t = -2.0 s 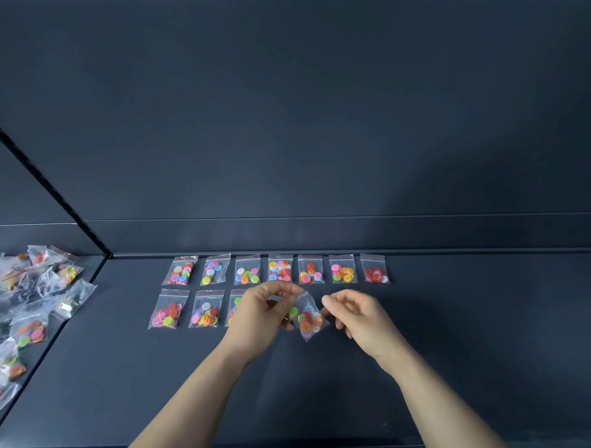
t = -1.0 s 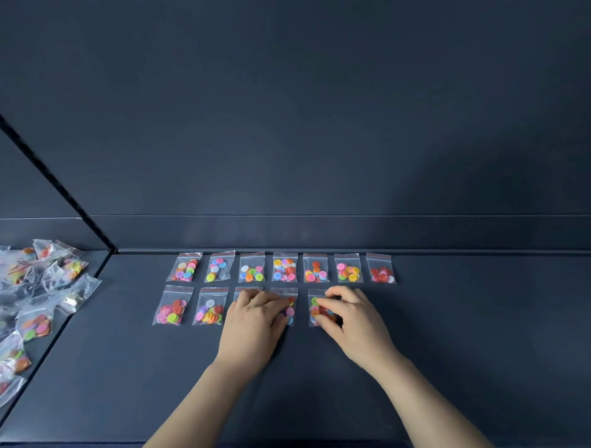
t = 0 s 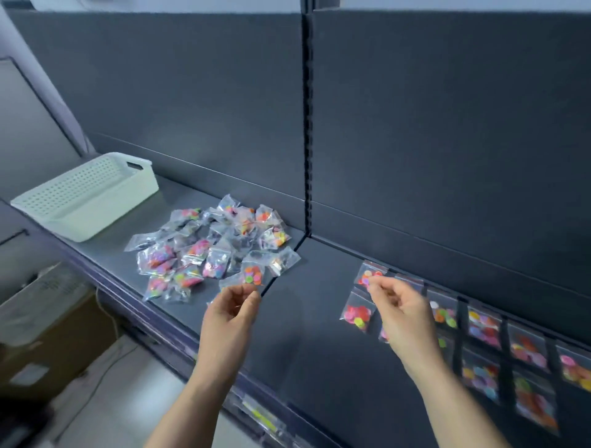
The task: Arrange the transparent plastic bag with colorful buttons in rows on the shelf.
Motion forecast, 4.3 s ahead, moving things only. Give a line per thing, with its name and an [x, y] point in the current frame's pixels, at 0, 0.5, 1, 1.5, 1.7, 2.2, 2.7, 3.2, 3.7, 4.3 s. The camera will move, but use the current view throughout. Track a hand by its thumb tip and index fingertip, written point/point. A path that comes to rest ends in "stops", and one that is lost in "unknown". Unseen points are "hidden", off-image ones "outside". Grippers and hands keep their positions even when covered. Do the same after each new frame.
clear bag of yellow, blue and pink buttons: hidden [188, 277] [188, 277] [188, 277] [188, 277] [190, 267] [265, 325] outside outside outside
clear bag of mostly pink buttons: hidden [174, 242] [194, 242] [188, 232] [187, 265] [182, 281] [239, 365] outside outside outside
clear bag of purple, blue and pink buttons: hidden hidden [144, 258] [144, 258] [148, 251] [118, 235] [198, 273] hidden hidden hidden
clear bag of purple, pink and red buttons: [157, 256] [157, 256] [136, 240] [148, 260] [140, 256] [119, 245] [206, 272] [390, 403] [499, 419] [517, 416]
left hand: [257, 293]/[260, 293] [134, 256]/[136, 249] [129, 239]/[130, 242] [158, 260]/[158, 258] [159, 253]/[148, 259] [134, 240]/[130, 251] [215, 274]/[218, 268] [422, 437]/[414, 431] outside [539, 419]/[557, 413]
right hand: [373, 284]/[368, 280] [202, 252]/[197, 250] [188, 245]/[198, 230] [183, 239]/[178, 234] [185, 257]/[187, 255] [189, 267]/[190, 270] [264, 322]/[273, 314] outside outside outside

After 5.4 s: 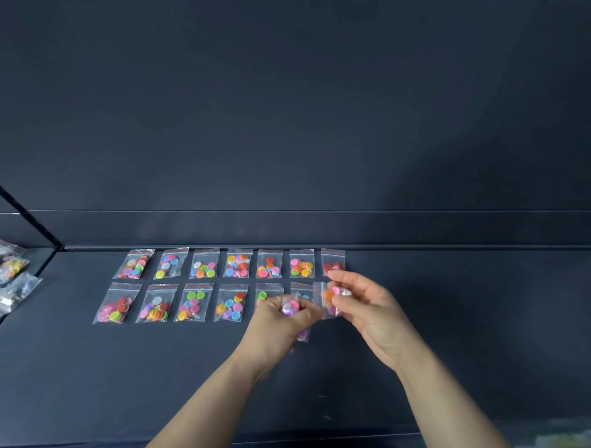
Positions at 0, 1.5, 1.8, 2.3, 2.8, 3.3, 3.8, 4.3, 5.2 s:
clear bag of purple, blue and pink buttons: hidden hidden hidden hidden hidden [233, 303] [124, 326] [95, 356] [89, 360]
clear bag of purple, pink and red buttons: [292, 309] [304, 306] [308, 312] [297, 312] [295, 314] [178, 309] [35, 345] [35, 337] [7, 338]
left hand: [320, 308]/[318, 321] [328, 307]/[325, 318] [336, 315]/[330, 323] [306, 305]/[307, 289] [306, 308]/[306, 295] [228, 304]/[232, 294] [102, 351]/[110, 341] [79, 342]/[77, 343] [64, 341]/[73, 318]
right hand: [332, 301]/[327, 277] [369, 301]/[369, 310] [353, 320]/[351, 314] [345, 310]/[343, 295] [337, 305]/[333, 289] [236, 316]/[240, 320] [122, 342]/[131, 329] [95, 355]/[101, 348] [82, 320]/[84, 316]

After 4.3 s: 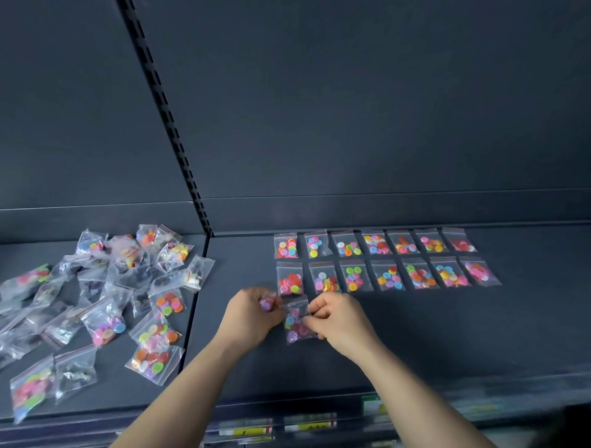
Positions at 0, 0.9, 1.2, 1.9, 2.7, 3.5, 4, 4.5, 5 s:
clear bag of purple, pink and red buttons: [268, 303] [306, 293] [332, 295] [334, 295] [334, 319] stops
clear bag of pink and blue buttons: [104, 323] [104, 323] [104, 323] [104, 323] [104, 323] [104, 323] [104, 323] [44, 302] [48, 304]
left hand: [279, 311]/[276, 311] [317, 301]/[302, 284] [334, 309]/[324, 302] [333, 308]/[323, 300] [301, 323]/[299, 302] [103, 336]/[106, 328] [80, 306]/[76, 301] [21, 301]/[18, 300] [41, 371]/[21, 367]
right hand: [302, 319]/[307, 313] [321, 284]/[315, 282] [342, 287]/[342, 291] [340, 298]/[339, 293] [328, 312]/[329, 289] [235, 277]/[229, 274] [156, 283]/[146, 282] [157, 303]/[161, 282] [162, 293]/[142, 285]

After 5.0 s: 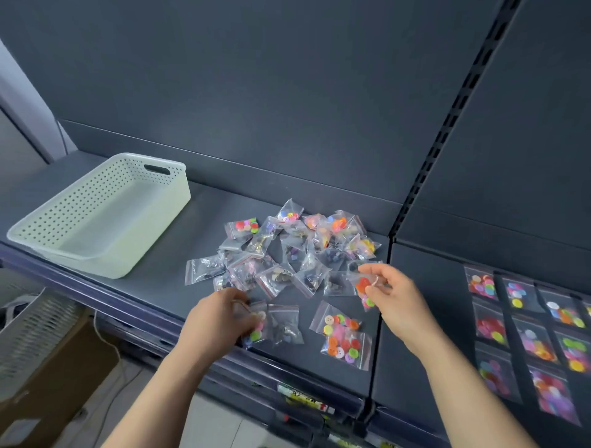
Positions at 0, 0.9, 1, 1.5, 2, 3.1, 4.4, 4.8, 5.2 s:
clear bag of yellow, pink and white buttons: [334, 322] [428, 312] [474, 340] outside outside hidden hidden hidden hidden
clear bag of orange, pink and green buttons: [367, 289] [453, 332] [497, 365] [575, 411] outside outside outside stops
clear bag of green, pink and red buttons: [255, 325] [353, 287] [394, 302] [544, 366] hidden outside outside outside outside
clear bag of pink and blue buttons: [300, 265] [320, 274] [357, 281] hidden hidden hidden outside outside outside
left hand: [264, 314]/[249, 302] [348, 278]/[343, 275] [383, 286]/[387, 296] [583, 381]/[556, 384] [580, 407]/[574, 385] outside outside outside outside
right hand: [369, 287]/[356, 273] [449, 302]/[445, 304] [496, 334]/[498, 334] outside outside outside outside outside outside

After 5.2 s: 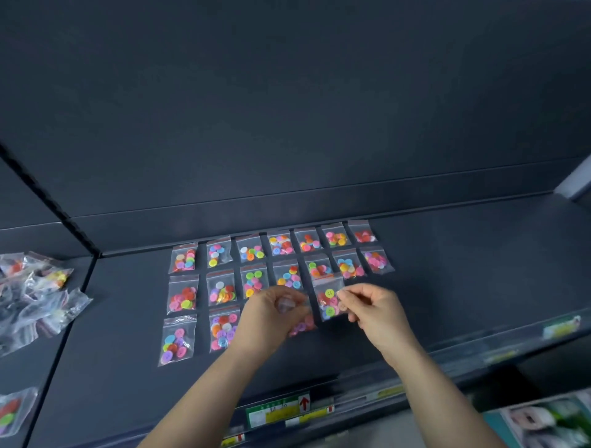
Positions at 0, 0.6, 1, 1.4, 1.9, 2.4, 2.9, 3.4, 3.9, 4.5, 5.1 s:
clear bag of green, pink and red buttons: [330, 298] [331, 305] [336, 309] stops
clear bag of pink and blue buttons: [287, 304] [309, 292] [325, 283] [356, 293] [366, 277] [373, 292] [367, 300] stops
clear bag of red, orange and purple buttons: [13, 412] [13, 412] [13, 412] [13, 412] [13, 412] [13, 412] [13, 412] [13, 412] [13, 412] [1, 417] [30, 282]
left hand: [307, 307]/[304, 301] [303, 312]/[299, 298] [315, 279]/[320, 279] [354, 279]/[353, 274] [371, 296]/[367, 297] [346, 299]/[348, 297] [344, 304]/[332, 288] [270, 305]/[270, 301] outside outside outside
right hand: [341, 293]/[336, 297] [335, 307]/[336, 291] [349, 288]/[343, 286] [365, 294]/[368, 296] [378, 285]/[382, 289] [377, 288]/[380, 300] [370, 294]/[367, 282] [345, 270]/[340, 262] [155, 297]/[151, 294] outside [26, 267]/[9, 259]

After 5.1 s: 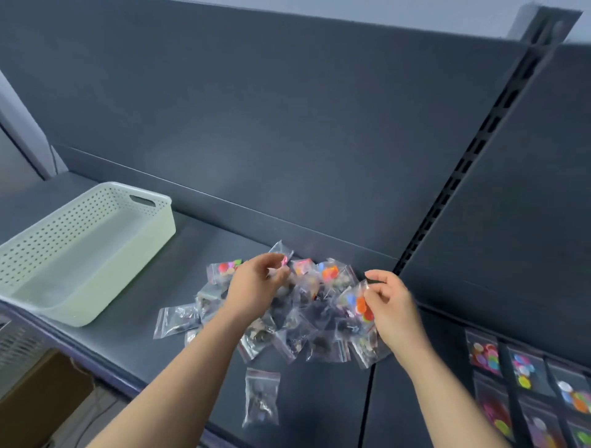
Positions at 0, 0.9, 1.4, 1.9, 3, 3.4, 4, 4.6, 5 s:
clear bag of red, orange and purple buttons: [360, 304] [331, 291] [315, 284] [425, 402] outside outside outside outside outside
clear bag of orange and blue buttons: [330, 272] [321, 260] [301, 265] [400, 358] outside outside outside outside hidden
clear bag of pink, yellow and purple buttons: [281, 256] [243, 247] hidden hidden hidden hidden hidden hidden outside
clear bag of red and green buttons: [224, 270] [224, 270] [234, 250] [337, 313] outside outside hidden hidden outside
left hand: [288, 267]/[282, 259] [236, 235]/[229, 235] [234, 249]/[223, 254] [326, 316]/[324, 308] outside outside outside outside outside
right hand: [369, 292]/[362, 280] [325, 258]/[327, 264] [313, 261]/[309, 260] [419, 356]/[424, 342] outside outside outside outside outside

